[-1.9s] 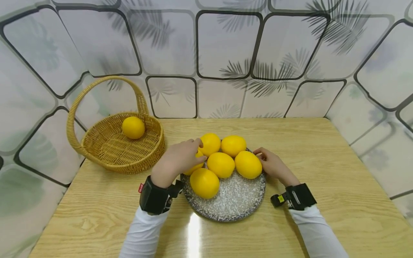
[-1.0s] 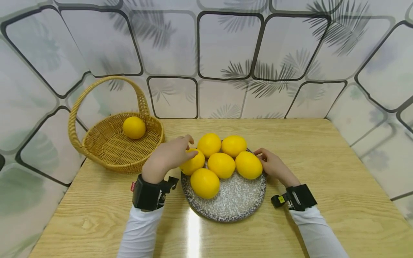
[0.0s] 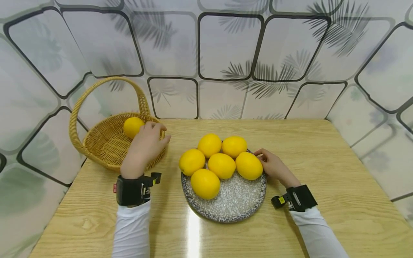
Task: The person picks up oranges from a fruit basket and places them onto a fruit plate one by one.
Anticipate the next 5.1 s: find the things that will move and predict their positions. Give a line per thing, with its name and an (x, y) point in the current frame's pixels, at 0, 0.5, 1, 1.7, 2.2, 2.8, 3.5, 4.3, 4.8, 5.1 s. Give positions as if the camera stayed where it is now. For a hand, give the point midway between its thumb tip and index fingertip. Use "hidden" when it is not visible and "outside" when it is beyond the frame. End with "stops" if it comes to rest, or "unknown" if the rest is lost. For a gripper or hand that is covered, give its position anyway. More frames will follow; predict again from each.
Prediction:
yellow-orange citrus fruit: (134, 128) (134, 128) (135, 128) (134, 128) (134, 131) (138, 133) (149, 135) stops
left hand: (167, 133) (147, 124) (145, 123) (141, 129) (135, 129) (138, 130) (149, 130) (152, 135) stops

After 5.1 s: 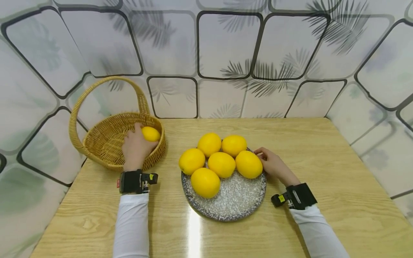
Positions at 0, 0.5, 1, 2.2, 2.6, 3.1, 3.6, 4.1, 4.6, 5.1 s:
yellow-orange citrus fruit: (149, 135) (147, 130) (149, 124) (229, 160) (238, 175) (239, 183) (240, 189) (238, 187) stops
left hand: (151, 134) (147, 128) (149, 120) (231, 157) (241, 172) (241, 181) (240, 186) (237, 181) (236, 171) (236, 169)

